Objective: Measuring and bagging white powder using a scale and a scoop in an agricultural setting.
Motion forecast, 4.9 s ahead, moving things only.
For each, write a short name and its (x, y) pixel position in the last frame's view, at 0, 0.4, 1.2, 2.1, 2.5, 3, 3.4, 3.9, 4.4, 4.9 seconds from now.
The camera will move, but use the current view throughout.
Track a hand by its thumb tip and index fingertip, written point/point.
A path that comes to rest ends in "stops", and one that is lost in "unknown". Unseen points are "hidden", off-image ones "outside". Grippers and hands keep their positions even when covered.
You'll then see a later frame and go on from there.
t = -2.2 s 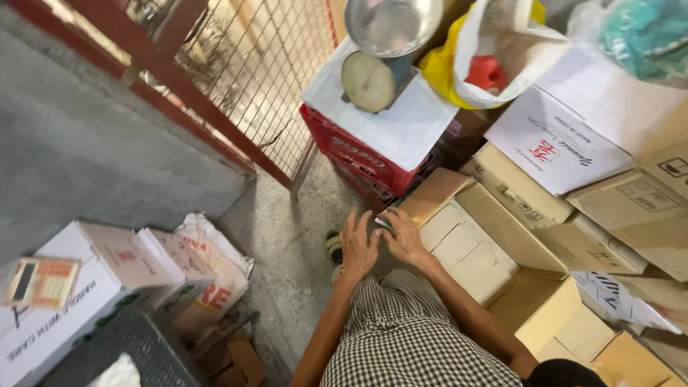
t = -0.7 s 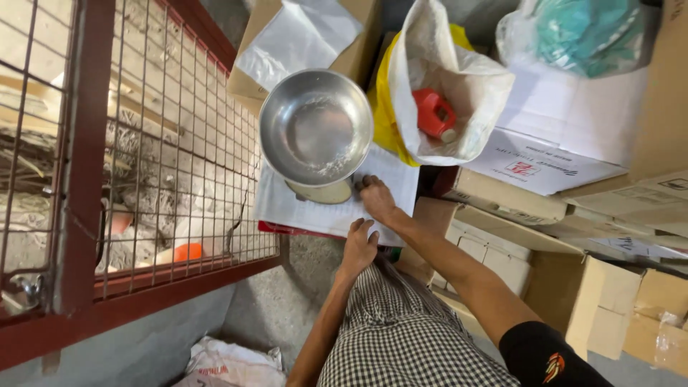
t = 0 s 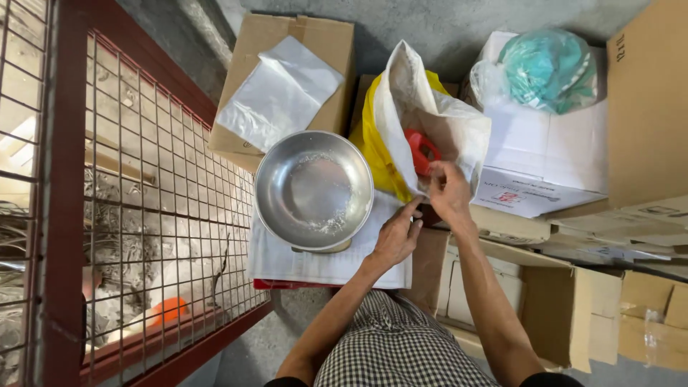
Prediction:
clear plastic bag: hidden hidden hidden (274, 97) (245, 89) (343, 170) (443, 205) (452, 237) (447, 243) (417, 236)
left hand: (419, 223)/(419, 196) (397, 215)/(397, 208) (225, 162)/(243, 153) (256, 105)/(265, 113) (225, 81)/(234, 102) (370, 244)/(365, 243) (410, 257)/(402, 256) (429, 224)/(419, 190) (423, 217)/(418, 228) (415, 228)/(410, 232)
right hand: (434, 174)/(434, 167) (414, 207)/(405, 193) (364, 160)/(358, 152) (294, 155)/(289, 148) (304, 158)/(300, 152) (377, 170)/(371, 150) (478, 185)/(473, 176) (491, 208)/(472, 219) (467, 210)/(454, 216) (419, 242)/(425, 220)

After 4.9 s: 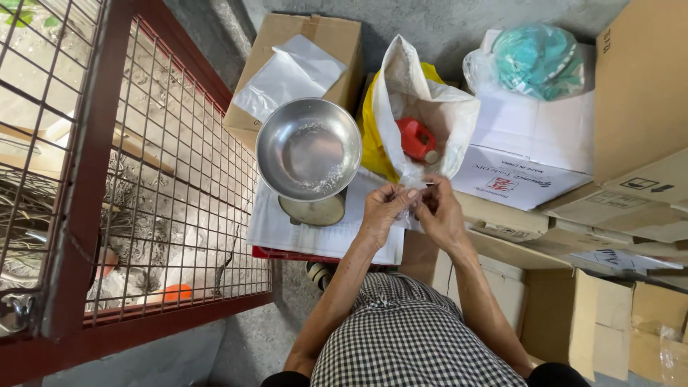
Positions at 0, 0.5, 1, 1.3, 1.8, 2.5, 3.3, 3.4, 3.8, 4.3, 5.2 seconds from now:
clear plastic bag: (412, 199) (418, 205) (425, 200) (416, 201) (416, 215) (423, 215) (427, 213) (416, 220) (419, 216) (407, 220) (419, 212)
left hand: (410, 191)/(406, 195) (411, 197)/(408, 195) (401, 194)/(399, 197) (372, 188)/(383, 188) (383, 181)/(384, 191) (388, 196)/(392, 195) (414, 222)/(407, 211) (390, 203)/(387, 196) (389, 208)/(389, 193) (372, 196)/(373, 192) (392, 210)/(390, 194)
right hand: (414, 204)/(420, 183) (432, 195)/(434, 197) (457, 185)/(442, 189) (460, 190)/(451, 190) (442, 210)/(442, 195) (472, 205)/(456, 200) (461, 193)/(450, 195) (453, 201)/(447, 208) (456, 199)/(448, 206) (440, 223)/(434, 214) (457, 210)/(454, 194)

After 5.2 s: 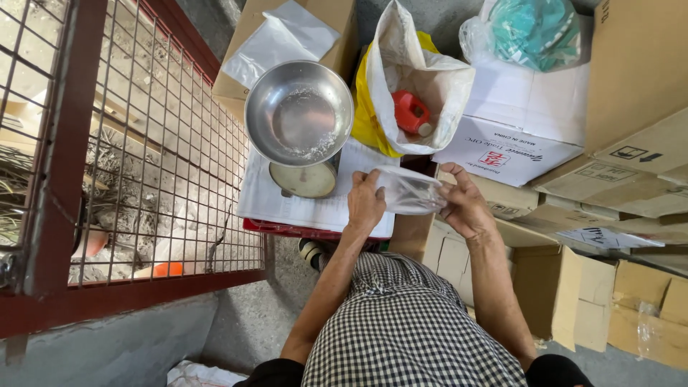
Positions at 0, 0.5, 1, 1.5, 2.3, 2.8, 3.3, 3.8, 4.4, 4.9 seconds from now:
clear plastic bag: (410, 190) (404, 179) (399, 181) (348, 134) (291, 109) (292, 105) (300, 116) (307, 125) stops
white and yellow woven sack: (412, 86) (412, 86) (412, 86) (412, 86) (412, 86) (412, 86) (412, 86) (412, 86) (406, 94) (401, 103)
left hand: (383, 189)/(381, 173) (375, 192)/(380, 172) (377, 183)/(377, 171) (321, 146)/(313, 128) (274, 126)/(272, 98) (272, 117)/(282, 101) (276, 118)/(284, 114) (282, 114)/(281, 108) (385, 151)/(392, 136) (406, 136)/(377, 121)
right hand: (446, 187)/(444, 171) (442, 190)/(433, 164) (440, 189)/(419, 174) (387, 136)/(373, 115) (312, 109)/(304, 92) (283, 127)/(281, 112) (317, 139)/(305, 129) (333, 119)/(322, 112) (420, 127)/(413, 113) (427, 180)/(421, 173)

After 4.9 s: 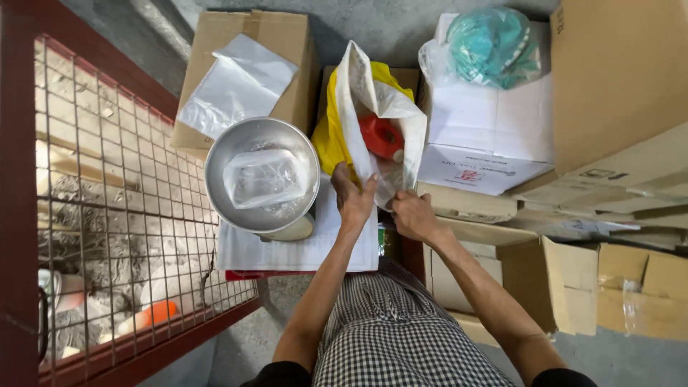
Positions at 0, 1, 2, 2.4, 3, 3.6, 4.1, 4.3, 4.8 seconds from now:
red plastic scoop: (381, 137) (381, 137) (381, 137) (381, 137) (381, 137) (381, 137) (373, 143) (373, 139) (371, 125)
white and yellow woven sack: (371, 127) (387, 129) (377, 127) (375, 124) (377, 115) (381, 117) (383, 134) (380, 131) (379, 118)
left hand: (375, 175)/(345, 161) (359, 189)/(344, 173) (362, 184)/(361, 179) (365, 173)/(362, 173) (360, 133)/(363, 136) (359, 149)/(355, 146) (361, 180)/(360, 175) (362, 174)/(361, 172) (361, 163)/(364, 168)
right hand: (401, 216)/(394, 208) (400, 183)/(396, 170) (409, 109)/(417, 72) (418, 96)/(421, 70) (428, 92)/(431, 81) (410, 109)/(404, 101) (371, 152)/(387, 119) (381, 147)/(383, 120) (368, 135)/(378, 112)

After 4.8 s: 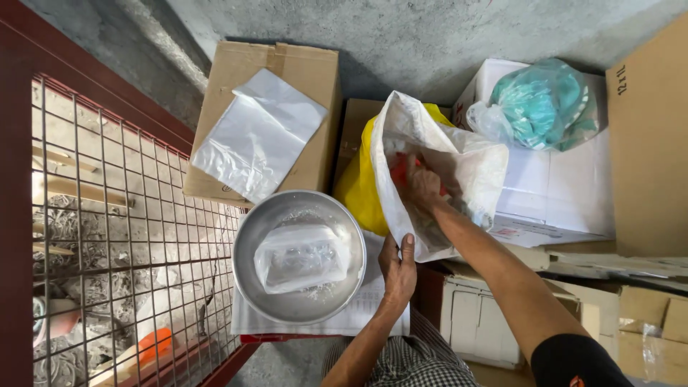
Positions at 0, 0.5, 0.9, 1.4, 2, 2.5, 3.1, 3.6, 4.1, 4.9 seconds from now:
clear plastic bag: (301, 258) (301, 258) (301, 258) (301, 258) (301, 258) (301, 258) (301, 258) (323, 251) stops
red plastic scoop: (404, 171) (394, 168) (395, 153) (399, 152) (435, 170) (428, 196) (469, 230) (410, 319) (328, 335) (292, 345)
white and yellow woven sack: (425, 175) (422, 175) (422, 178) (422, 179) (431, 189) (415, 191) stops
left hand: (410, 234)/(409, 235) (410, 239)/(409, 237) (411, 247)/(409, 238) (415, 247)/(412, 239) (409, 251)/(404, 251) (415, 264)/(403, 243) (354, 328)/(358, 315) (278, 274)/(271, 258) (277, 262)/(272, 260) (279, 253)/(276, 246)
right hand: (399, 181)/(413, 156) (401, 179)/(400, 156) (389, 161)/(404, 132) (387, 164)/(415, 144) (425, 190)/(458, 157) (425, 219)/(459, 181) (463, 242)/(508, 200) (438, 324)/(462, 260) (365, 343)/(365, 283) (327, 336)/(299, 290)

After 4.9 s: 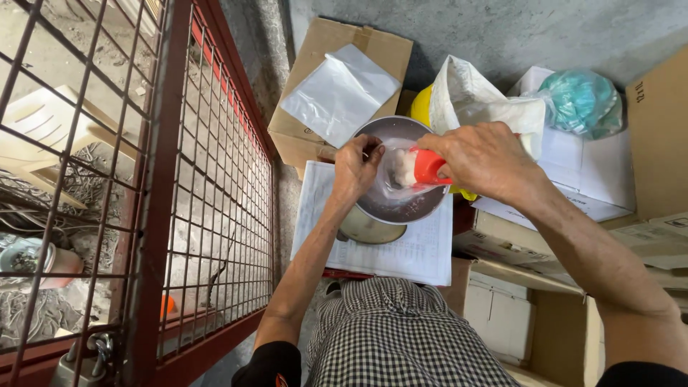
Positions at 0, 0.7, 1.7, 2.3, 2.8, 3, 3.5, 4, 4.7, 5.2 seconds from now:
red plastic scoop: (428, 168) (428, 156) (431, 158) (537, 130) (468, 149) (463, 154) (452, 152) (437, 166) (457, 146) (485, 149)
white and yellow woven sack: (478, 110) (478, 110) (478, 110) (478, 110) (479, 145) (482, 146) (479, 143) (484, 140) (491, 137) (493, 136)
left hand: (381, 147)/(377, 144) (379, 145)/(376, 142) (438, 197)/(452, 181) (504, 203)/(502, 180) (430, 186)/(427, 188) (431, 188)/(429, 194) (434, 187)/(432, 198) (445, 180)/(437, 187) (456, 167)/(440, 158) (467, 181)/(447, 167)
right hand: (441, 178)/(421, 148) (438, 169)/(426, 139) (453, 167)/(447, 134) (555, 139)/(568, 106) (474, 150)/(477, 139) (465, 155)/(468, 137) (457, 160)/(458, 144) (449, 168)/(448, 162) (458, 150)/(473, 141) (489, 158)/(508, 151)

